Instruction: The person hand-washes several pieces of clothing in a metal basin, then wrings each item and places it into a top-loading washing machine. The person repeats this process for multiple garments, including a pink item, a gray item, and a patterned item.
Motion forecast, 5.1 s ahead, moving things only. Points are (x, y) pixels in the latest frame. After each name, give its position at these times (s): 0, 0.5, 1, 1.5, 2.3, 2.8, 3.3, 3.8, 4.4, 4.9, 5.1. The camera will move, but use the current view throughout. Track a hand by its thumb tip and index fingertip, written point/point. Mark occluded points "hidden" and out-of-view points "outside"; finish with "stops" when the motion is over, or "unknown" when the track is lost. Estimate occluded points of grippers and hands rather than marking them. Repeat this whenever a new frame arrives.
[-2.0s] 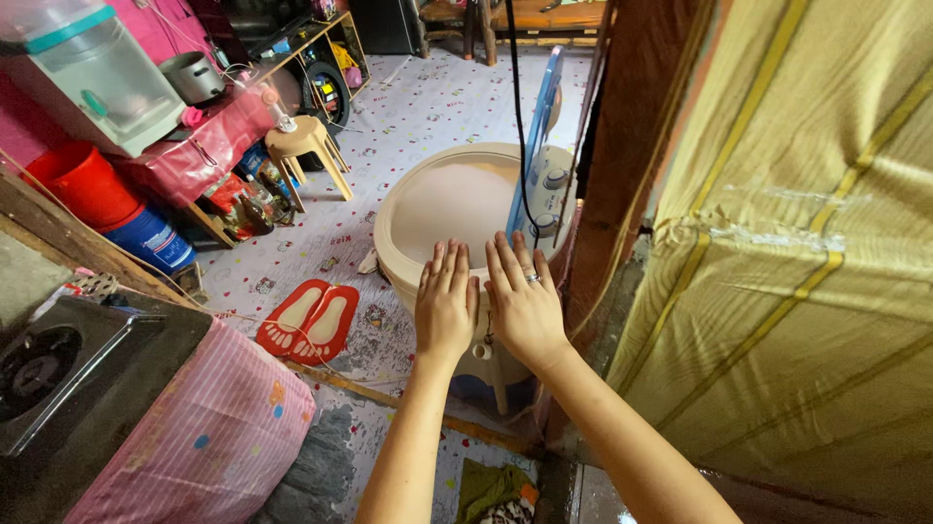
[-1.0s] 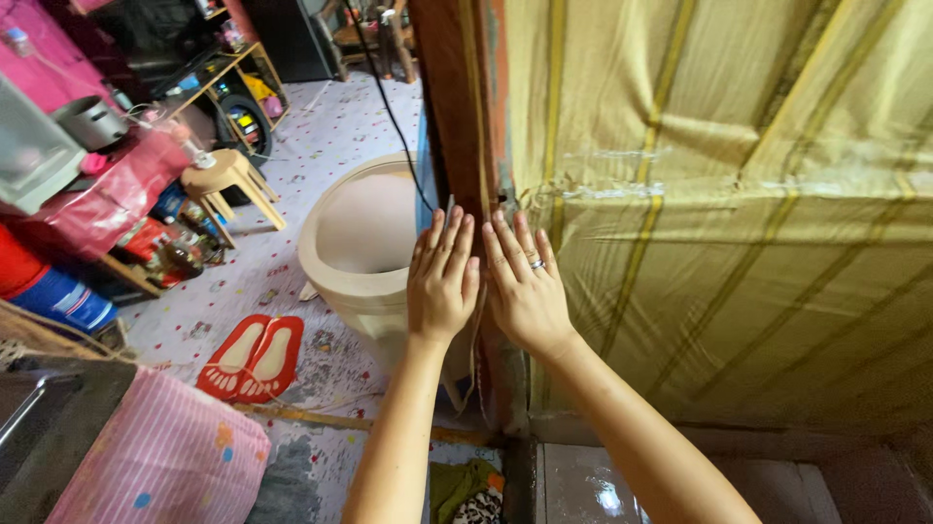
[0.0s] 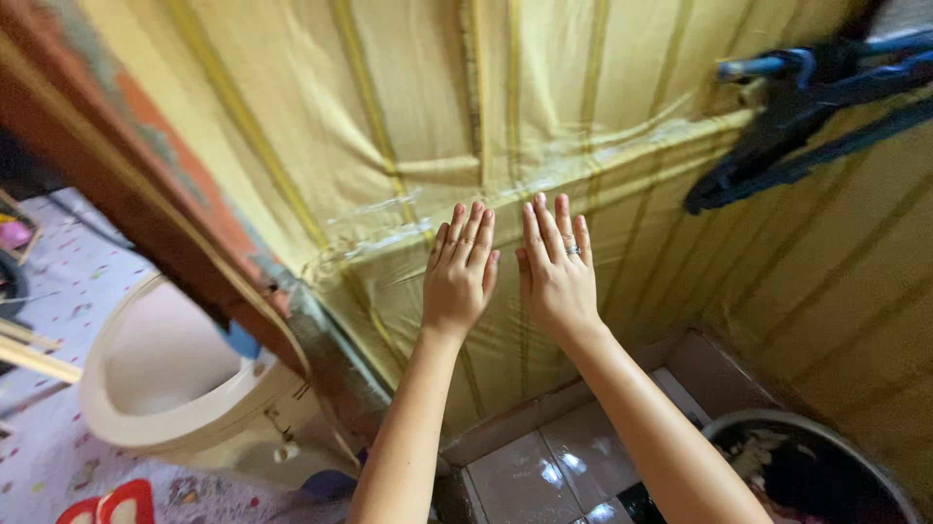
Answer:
left hand: (494, 251)/(489, 211) (603, 240)/(606, 200) (709, 255)/(723, 213) (838, 297)/(865, 256) outside outside (849, 501)/(885, 472) outside/(811, 501) outside/(728, 504) outside/(692, 502) outside/(684, 500)
right hand: (522, 250)/(531, 206) (639, 245)/(661, 202) (749, 266)/(788, 228) (889, 318)/outside outside outside outside outside outside outside outside

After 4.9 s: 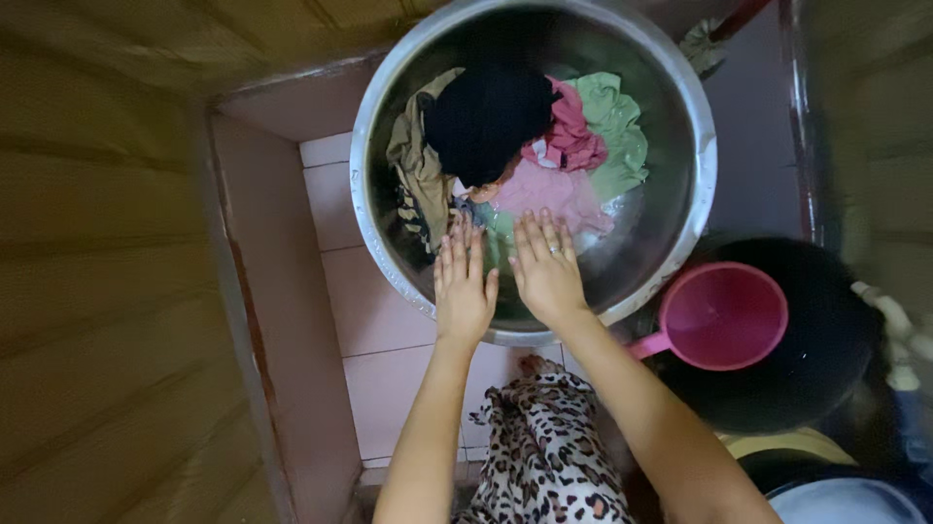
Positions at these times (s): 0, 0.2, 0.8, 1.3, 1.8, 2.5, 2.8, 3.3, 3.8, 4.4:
bundle of light pink and peach clothes: (539, 194) (539, 194) (539, 194) (523, 188) (526, 220) (519, 271) (519, 271) (523, 273) (507, 305) (519, 294)
left hand: (495, 272)/(473, 229) (494, 267)/(469, 226) (466, 244)/(467, 207) (479, 253)/(473, 243) (488, 294)/(482, 279) (486, 331)/(485, 314) (484, 329)/(485, 298) (520, 305)/(466, 253) (499, 265)/(501, 253) (496, 308)/(489, 268)
right hand: (514, 260)/(519, 221) (516, 244)/(522, 207) (513, 213)/(513, 173) (519, 217)/(521, 207) (511, 254)/(515, 247) (493, 337)/(491, 291) (498, 326)/(501, 316) (492, 347)/(494, 333) (479, 428)/(488, 427) (589, 270)/(597, 252)

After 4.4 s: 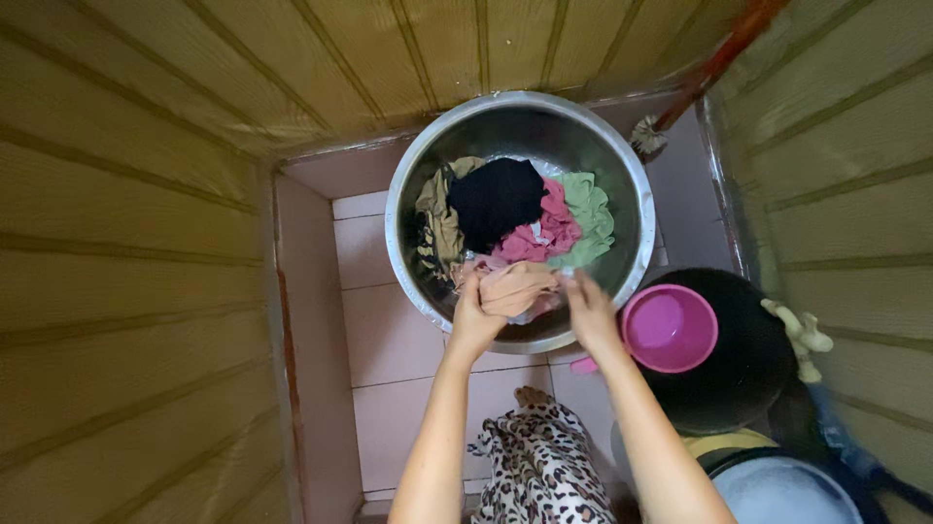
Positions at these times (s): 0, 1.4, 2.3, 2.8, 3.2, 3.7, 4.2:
bundle of light pink and peach clothes: (515, 288) (508, 307) (513, 309) (510, 292) stops
left hand: (502, 310)/(494, 279) (469, 302)/(464, 255) (487, 292)/(478, 271) (484, 270)/(486, 259) (479, 257)/(474, 270) (483, 257)/(491, 260) (484, 260)/(495, 262)
right hand: (569, 274)/(575, 263) (547, 273)/(521, 281) (532, 273)/(516, 283) (533, 258)/(532, 249) (528, 249)/(519, 245) (519, 259)/(509, 266) (521, 262)/(513, 269)

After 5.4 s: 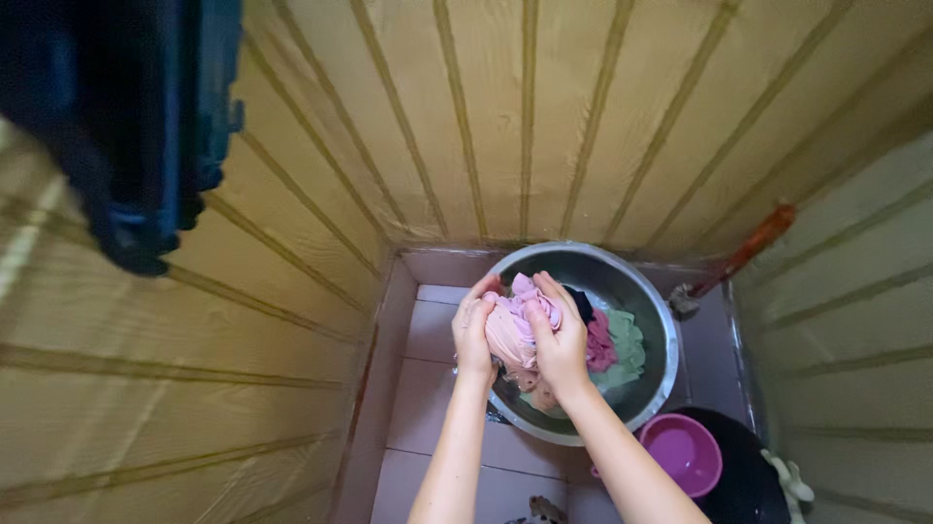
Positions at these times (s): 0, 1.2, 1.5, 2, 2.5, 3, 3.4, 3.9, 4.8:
bundle of light pink and peach clothes: (518, 326) (345, 371) (316, 389) (276, 429) outside outside outside outside outside
left hand: (489, 298)/(494, 277) (303, 370)/(272, 333) (274, 389)/(241, 353) (230, 440)/(188, 406) outside outside outside outside outside
right hand: (531, 306)/(536, 283) (345, 350)/(344, 299) (313, 366)/(307, 313) (272, 403)/(254, 349) (174, 498)/(139, 435) outside outside outside outside

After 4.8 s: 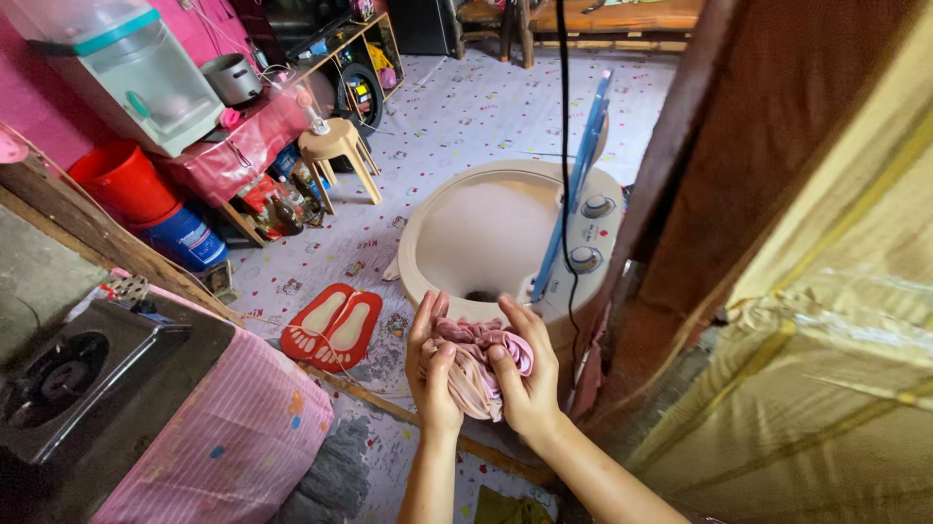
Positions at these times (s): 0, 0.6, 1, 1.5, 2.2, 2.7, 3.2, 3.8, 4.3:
bundle of light pink and peach clothes: (477, 364) (480, 285) (482, 276) (478, 310) hidden hidden hidden hidden hidden
left hand: (447, 347)/(430, 296) (461, 266)/(462, 237) (472, 249)/(478, 243) (478, 271)/(476, 257) (480, 277)/(475, 256) (478, 281)/(474, 258) (482, 288)/(475, 263) (480, 307)/(470, 278) (484, 321)/(474, 288)
right hand: (496, 347)/(507, 302) (497, 269)/(496, 264) (495, 258)/(505, 254) (493, 271)/(514, 252) (482, 287)/(496, 263) (482, 289)/(494, 265) (485, 296)/(497, 270) (487, 316)/(497, 283) (492, 333)/(502, 297)

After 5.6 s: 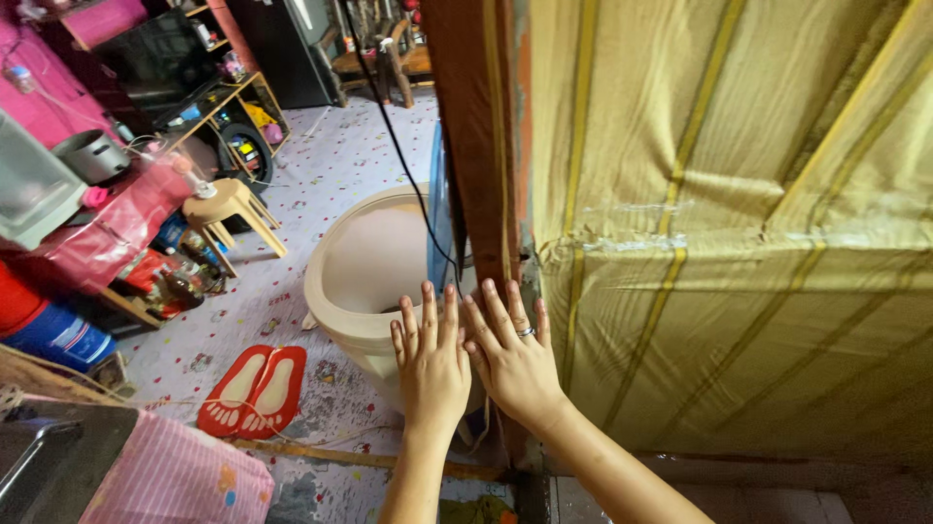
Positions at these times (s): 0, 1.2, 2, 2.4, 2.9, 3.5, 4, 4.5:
left hand: (462, 333)/(449, 287) (694, 280)/(701, 229) (900, 334)/(930, 275) outside outside outside outside outside
right hand: (470, 345)/(468, 297) (691, 295)/(725, 247) (896, 352)/outside outside outside outside outside outside

